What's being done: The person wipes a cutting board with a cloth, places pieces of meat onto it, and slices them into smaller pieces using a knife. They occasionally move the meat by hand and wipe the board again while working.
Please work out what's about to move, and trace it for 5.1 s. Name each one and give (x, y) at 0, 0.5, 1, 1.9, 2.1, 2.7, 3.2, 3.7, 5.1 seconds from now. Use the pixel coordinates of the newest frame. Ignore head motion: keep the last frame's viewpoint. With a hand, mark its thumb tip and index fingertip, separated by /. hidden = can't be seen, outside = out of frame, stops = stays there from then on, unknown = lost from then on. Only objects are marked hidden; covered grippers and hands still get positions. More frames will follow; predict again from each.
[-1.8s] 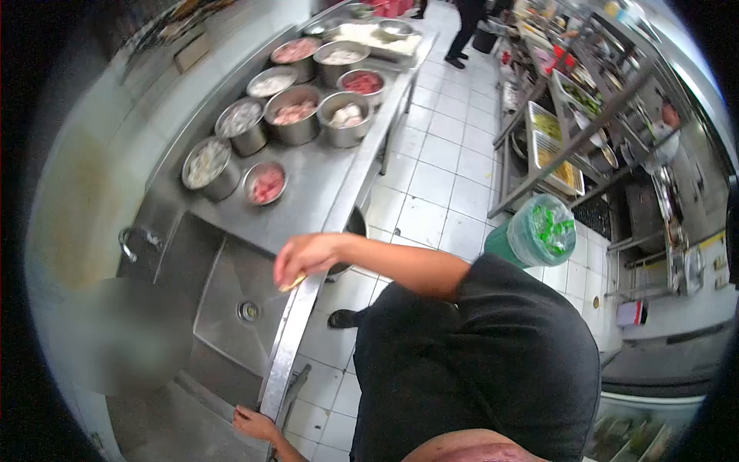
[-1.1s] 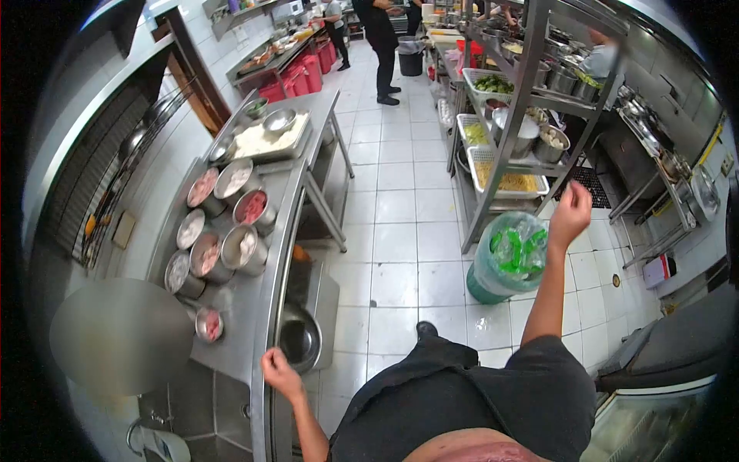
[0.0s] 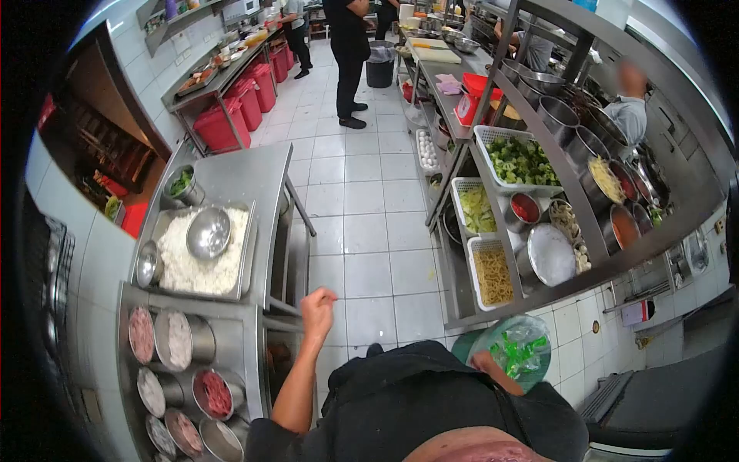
left hand: (326, 301)/(333, 298) (383, 169)/(380, 164) (302, 135)/(300, 137) (280, 108)/(277, 111) (268, 117)/(264, 122) (259, 75)/(258, 77) (262, 111)/(262, 112) (256, 78)/(255, 80) (319, 35)/(319, 36)
right hand: (470, 362)/(471, 365) (448, 279)/(450, 282) (396, 151)/(393, 153) (360, 100)/(359, 103) (329, 88)/(328, 90) (324, 89)/(325, 90) (299, 65)/(299, 67) (309, 60)/(308, 61) (349, 42)/(348, 44)

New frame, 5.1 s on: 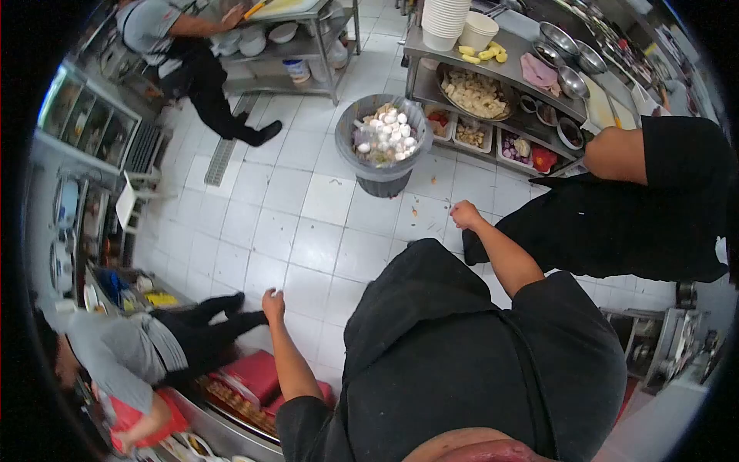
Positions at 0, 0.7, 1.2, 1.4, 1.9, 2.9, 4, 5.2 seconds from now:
left hand: (281, 292)/(276, 290) (392, 98)/(389, 89) (474, 64)/(479, 50) (480, 60)/(485, 46) (481, 63)/(484, 48) (448, 245)/(460, 242) (529, 330)/(531, 321) outside
right hand: (455, 214)/(452, 217) (461, 134)/(457, 135) (493, 99)/(495, 100) (501, 70)/(506, 69) (509, 60)/(513, 60) (458, 317)/(457, 313) outside outside

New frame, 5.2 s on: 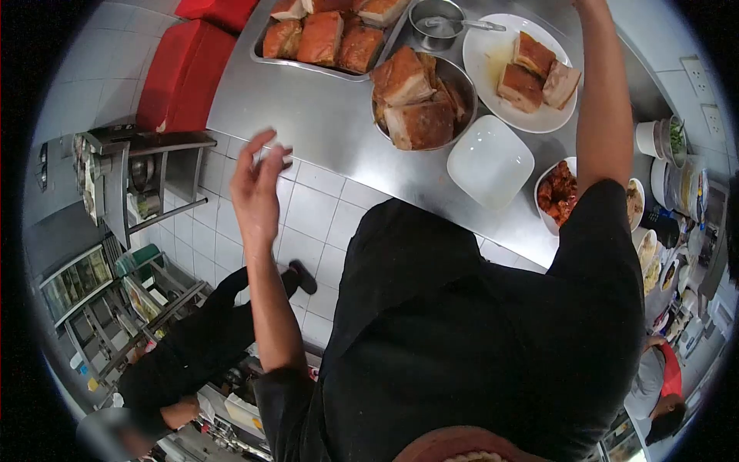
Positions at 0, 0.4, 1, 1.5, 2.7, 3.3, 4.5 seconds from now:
deep steel pot: hidden (316, 106) (268, 129) (278, 130) (323, 407) (378, 452) outside
steel bowl of cooked pork: (424, 102) (424, 102) (424, 102) (423, 103) (345, 213) (328, 390) (307, 443)
pork belly chunk with reddish skin: (403, 76) (403, 76) (403, 76) (399, 78) (308, 199) (314, 391) (309, 446)
pork belly chunk with brown skin: (419, 125) (419, 125) (419, 125) (420, 125) (355, 214) (329, 382) (305, 438)
left hand: (275, 147)/(274, 132) (240, 96)/(249, 97) (254, 165)/(247, 169) (269, 166)/(261, 171) (329, 368)/(326, 371) (389, 441)/(393, 442) outside
right hand: outside (368, 6)/(377, 4) (479, 110)/(488, 105) (465, 107)/(474, 99) (385, 208)/(370, 171) (328, 389)/(315, 383) (303, 445)/(298, 441)

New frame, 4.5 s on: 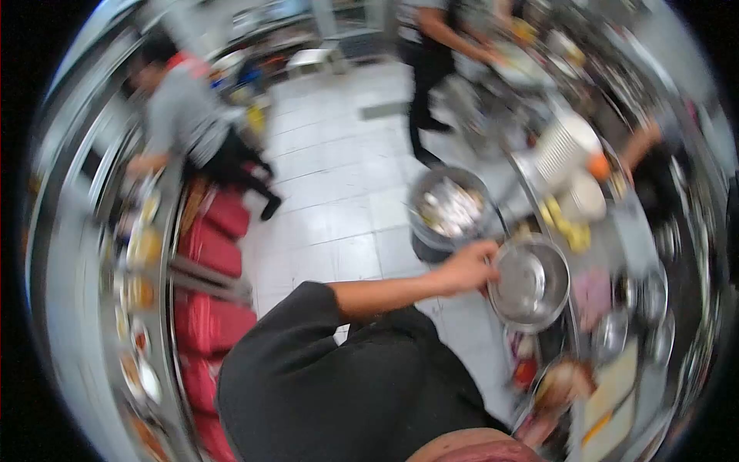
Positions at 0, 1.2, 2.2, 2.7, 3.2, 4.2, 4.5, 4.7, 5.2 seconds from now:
deep steel pot: (528, 283) (653, 342) (641, 324) (641, 326) (638, 328) (630, 330) stops
steel bowl of cooked pork: (559, 390) outside (612, 456) stops
shallow steel mixing bowl: (608, 336) (608, 336) (608, 336) (602, 326) (601, 311) (621, 415) outside outside outside
pork belly chunk with reddish skin: (574, 375) (618, 461) (623, 455) stops
pork belly chunk with brown skin: (554, 394) outside (610, 460) (617, 455) stops
left hand: (499, 277)/(497, 268) (649, 344)/(649, 342) (640, 323)/(639, 321) (597, 322)/(595, 304) (590, 300)/(589, 292) (622, 378)/(623, 373) (617, 393)/(618, 393) (624, 427)/(625, 426) (628, 455)/(639, 450)
right hand: (556, 405)/(566, 402) outside (636, 433)/(643, 434) (626, 347)/(634, 341) (637, 346)/(639, 342) (622, 434)/(620, 436) outside unknown

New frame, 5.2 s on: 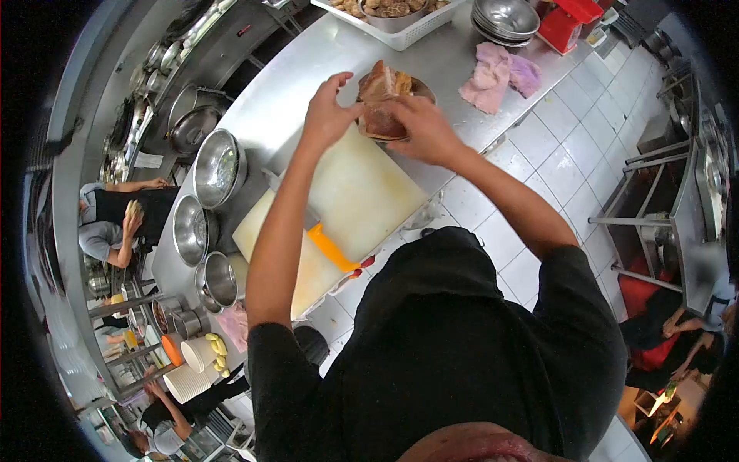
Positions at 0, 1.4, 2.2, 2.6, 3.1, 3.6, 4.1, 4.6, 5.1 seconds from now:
pork belly chunk with reddish skin: (378, 82) (377, 80) (436, 154) stops
pork belly chunk with brown skin: (382, 119) (464, 88) (461, 118) stops
large knife with orange handle: (309, 224) (309, 224) (309, 224) (309, 224) (308, 215) (377, 221) (393, 226) (431, 224) (479, 196)
pink cloth: (234, 326) (234, 326) (234, 326) (234, 326) (234, 326) (240, 315) (274, 303) (289, 240) (428, 248)
left hand: (362, 105)/(349, 75) (376, 89)/(365, 61) (398, 180)/(398, 168) (280, 271)/(275, 267) (283, 295)/(282, 289) (232, 328)/(222, 334) (262, 328)/(261, 325) (294, 246)/(282, 247) (413, 264)/(414, 261)
right hand: (393, 145)/(385, 103) (482, 86)/(487, 74) (485, 121)/(484, 109) (330, 252)/(323, 227) (334, 245)/(326, 219) (403, 267)/(401, 240) (430, 275)/(423, 248) (467, 281)/(463, 255) (497, 271)/(500, 235)

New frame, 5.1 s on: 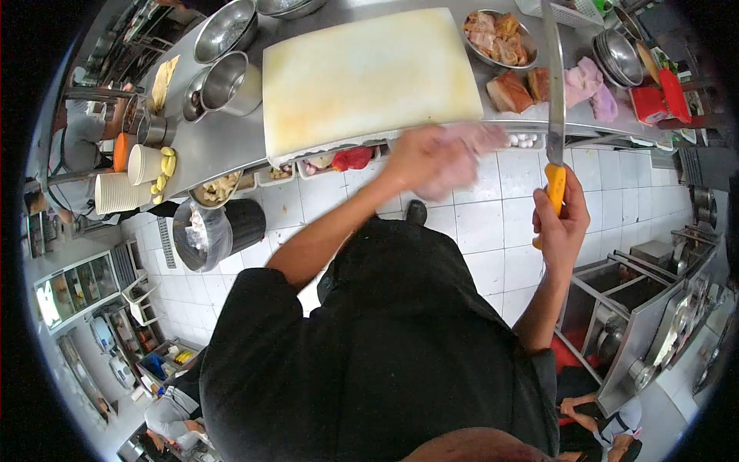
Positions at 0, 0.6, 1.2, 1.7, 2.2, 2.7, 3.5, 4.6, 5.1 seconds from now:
large knife with orange handle: (555, 121) (551, 160) (525, 91) (453, 133) (555, 214) (554, 234) (594, 181) (495, 142) (452, 119)
pink cloth: (456, 156) (381, 33) (469, 135) (427, 89) (398, 6) (411, 15) (438, 95) (301, 83) (313, 116)
left hand: (449, 149)/(449, 149) (401, 34)/(390, 23) (455, 127)/(470, 124) (442, 96)/(436, 82) (414, 7)/outside (420, 20)/(415, 8) (451, 90)/(446, 75) (321, 77)/(306, 61) (329, 116)/(321, 106)
right hand: (537, 194)/(554, 165) (529, 240)/(546, 214) (527, 165)/(547, 136) (468, 199)/(474, 160) (536, 279)/(559, 257) (530, 294)/(552, 275) (567, 232)/(591, 207) (488, 194)/(503, 162) (461, 182)/(468, 159)

